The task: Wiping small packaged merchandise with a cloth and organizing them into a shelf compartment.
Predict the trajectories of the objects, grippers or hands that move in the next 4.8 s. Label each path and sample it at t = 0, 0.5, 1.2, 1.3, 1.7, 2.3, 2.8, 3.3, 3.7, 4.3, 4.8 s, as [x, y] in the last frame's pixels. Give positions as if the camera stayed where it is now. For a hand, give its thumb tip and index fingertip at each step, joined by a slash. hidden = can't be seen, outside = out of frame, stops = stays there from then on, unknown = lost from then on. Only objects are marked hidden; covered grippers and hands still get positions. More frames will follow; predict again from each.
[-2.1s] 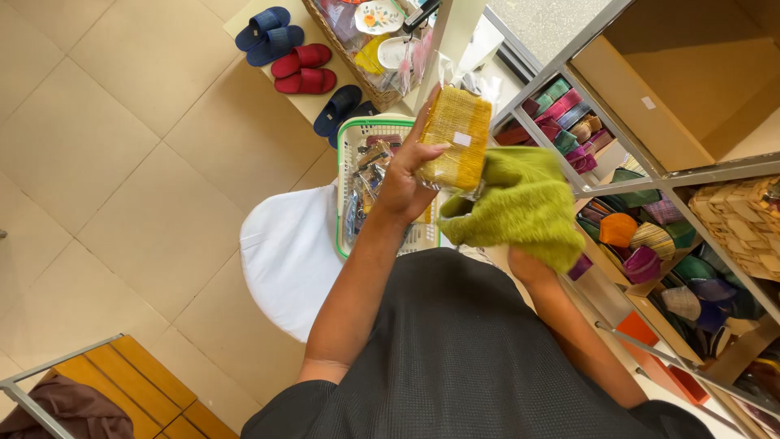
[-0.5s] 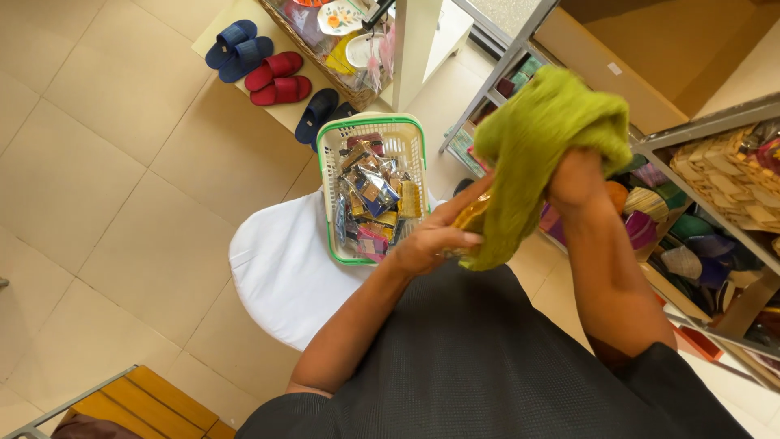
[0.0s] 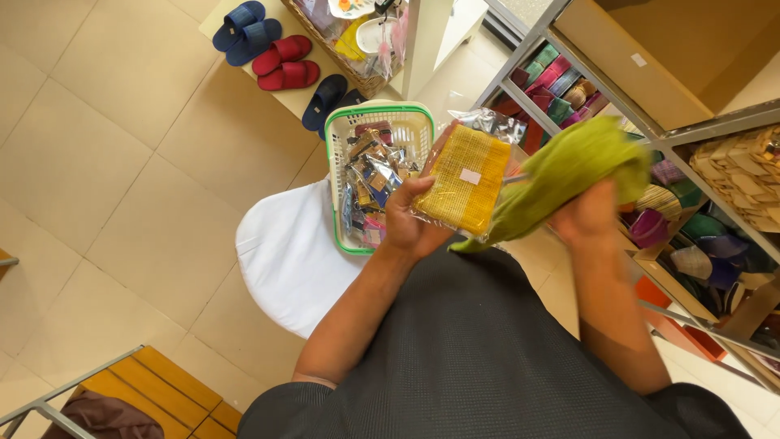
green cloth: [567, 173] [507, 222] [531, 230] [540, 232] [564, 222] [566, 206] [675, 190] [670, 153] [710, 124] [686, 73] [658, 78]
yellow pouch in plastic wrap: [467, 178] [490, 156] [541, 145] [543, 147] [575, 144] [605, 112] [674, 92] [727, 68] [716, 42] outside outside
left hand: [428, 179]/[460, 131] [465, 168]/[471, 102] [528, 125]/[514, 76] [532, 125]/[520, 76] [576, 122]/[580, 64] [590, 91]/[583, 27] [666, 73]/[671, 20] [713, 64]/outside [685, 53]/[684, 35] outside outside
right hand: [611, 147]/[573, 134] [525, 204]/[499, 188] [569, 200]/[529, 177] [579, 202]/[543, 174] [579, 206]/[578, 181] [600, 188]/[583, 170] [699, 185]/[714, 164] [694, 139]/[706, 120] [715, 111]/[730, 96] [738, 10]/[736, 14] [707, 15]/[705, 16]

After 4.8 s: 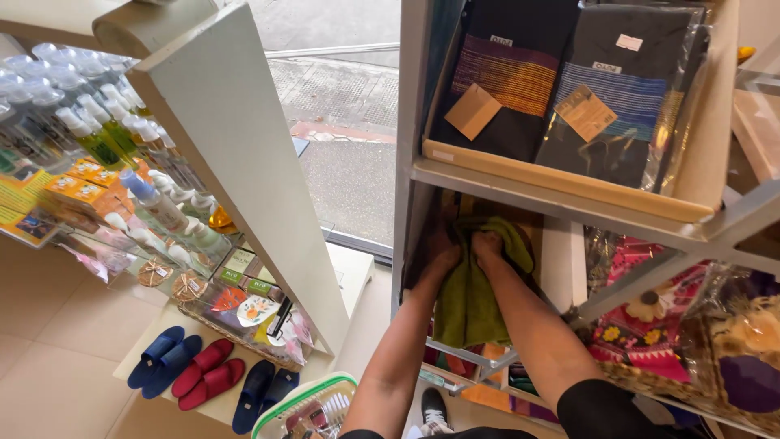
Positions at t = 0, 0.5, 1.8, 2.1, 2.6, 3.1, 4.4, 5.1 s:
green cloth: [475, 280] [482, 274] outside outside outside [331, 427] [338, 429] outside
yellow pouch in plastic wrap: [455, 210] hidden [383, 254] [403, 236] [418, 225] [431, 207] [424, 206] [377, 223]
left hand: [454, 217]/[455, 199] [468, 241]/[466, 222] outside outside outside/[326, 430] outside/[323, 421] outside/[330, 416] outside/[298, 435]
right hand: [477, 235]/[478, 233] [481, 224]/[483, 224] [459, 313]/[454, 325] [415, 242]/[426, 252] [422, 228]/[424, 220] [430, 217]/[440, 213] [433, 200]/[444, 191] [395, 255]/[403, 244]

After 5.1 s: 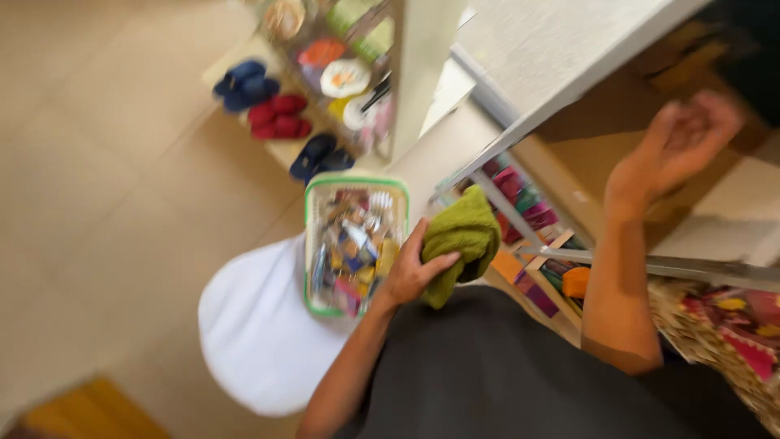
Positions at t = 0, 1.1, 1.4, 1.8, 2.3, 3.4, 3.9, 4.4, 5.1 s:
green cloth: [461, 239] [479, 279] [471, 277] [418, 261] [433, 254] [427, 253] [422, 269] [449, 248] [479, 224]
magenta pouch in plastic wrap: hidden [355, 246] [348, 248] [350, 249] [414, 225] hidden [425, 231] [398, 230] [415, 213]
left hand: [451, 255]/[448, 226] [375, 253]/[338, 234] [352, 255]/[340, 234] [356, 280]/[347, 227] [440, 303]/[441, 247] [440, 246]/[395, 193] [437, 228]/[427, 188] [418, 214]/[412, 188] [421, 203]/[416, 178]
right hand: [662, 116]/[691, 107] [444, 257]/[432, 244] [435, 256]/[424, 240] [410, 256]/[402, 233] [438, 239]/[438, 223] [433, 262]/[421, 239] [398, 271]/[407, 245] [412, 242]/[411, 209] [473, 226]/[485, 202]

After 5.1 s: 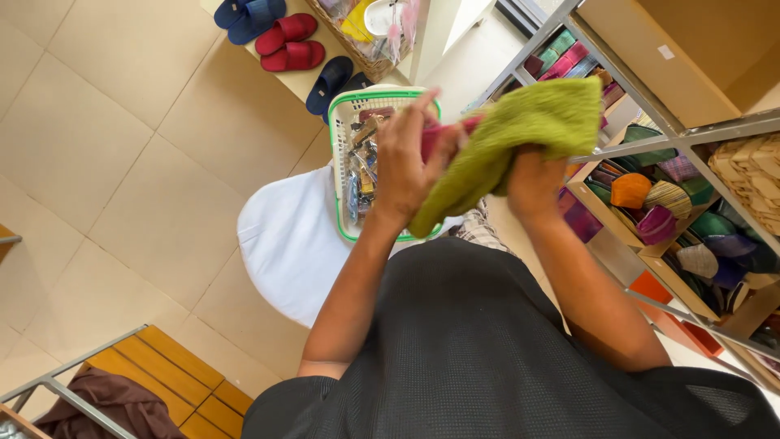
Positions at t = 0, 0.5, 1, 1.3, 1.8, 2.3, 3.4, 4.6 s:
green cloth: [518, 140] [664, 143] [618, 176] [578, 216] [615, 176] [669, 95] [681, 62] [692, 51]
magenta pouch in plastic wrap: [445, 138] [493, 122] [594, 139] [627, 184] [760, 47] outside hidden hidden
left hand: [451, 126]/[441, 98] [473, 122]/[474, 115] [570, 163]/[580, 137] [655, 141]/[684, 83] [779, 47]/outside outside outside outside
right hand: [511, 144]/[522, 115] [685, 149]/[689, 122] [608, 176]/[624, 147] [631, 179]/[616, 151] [642, 160]/[625, 143] [679, 86]/[682, 66] [684, 48]/[693, 38] [721, 43]/[723, 25]

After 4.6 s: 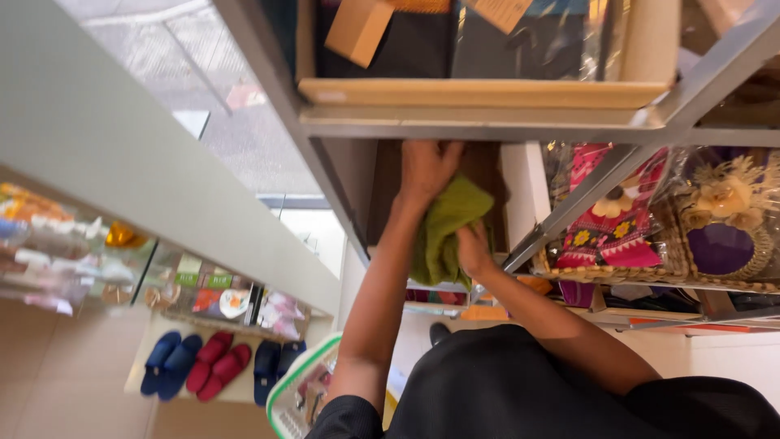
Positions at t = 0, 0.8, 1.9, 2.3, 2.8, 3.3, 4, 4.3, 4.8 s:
green cloth: [448, 229] [341, 409] [333, 428] outside outside outside outside outside outside
left hand: [460, 138]/[458, 129] outside outside outside outside outside outside outside outside
right hand: [458, 219]/[452, 204] [338, 358]/[314, 372] [331, 392]/[313, 400] [324, 405]/[303, 411] outside/[286, 430] outside/[297, 432] outside outside outside

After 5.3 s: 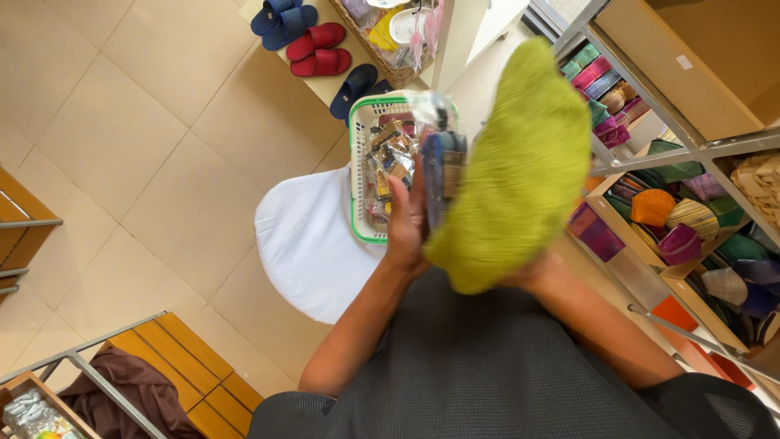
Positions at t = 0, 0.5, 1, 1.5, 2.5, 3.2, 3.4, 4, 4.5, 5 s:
green cloth: [518, 177] [522, 182] [511, 197] [546, 183] [503, 195] [694, 249] [660, 239] [688, 182] [692, 158] [700, 126]
blue pouch in plastic wrap: [444, 173] [515, 130] [473, 181] [437, 174] hidden [631, 175] [706, 153] outside outside hidden
left hand: [388, 177]/[436, 137] [480, 220]/[497, 152] [475, 198]/[424, 131] [428, 183]/[447, 149] [472, 224]/[494, 207] [628, 201]/[605, 115] [696, 185]/[703, 87] [758, 81]/[779, 30] outside outside
right hand: [444, 229]/[451, 174] [486, 211]/[495, 169] [508, 178]/[513, 155] [510, 216]/[521, 181] [486, 218]/[486, 181] [696, 246]/[723, 218] [661, 233]/[687, 206] [727, 175]/[741, 161] [720, 141]/[729, 126] [719, 114]/[726, 96]

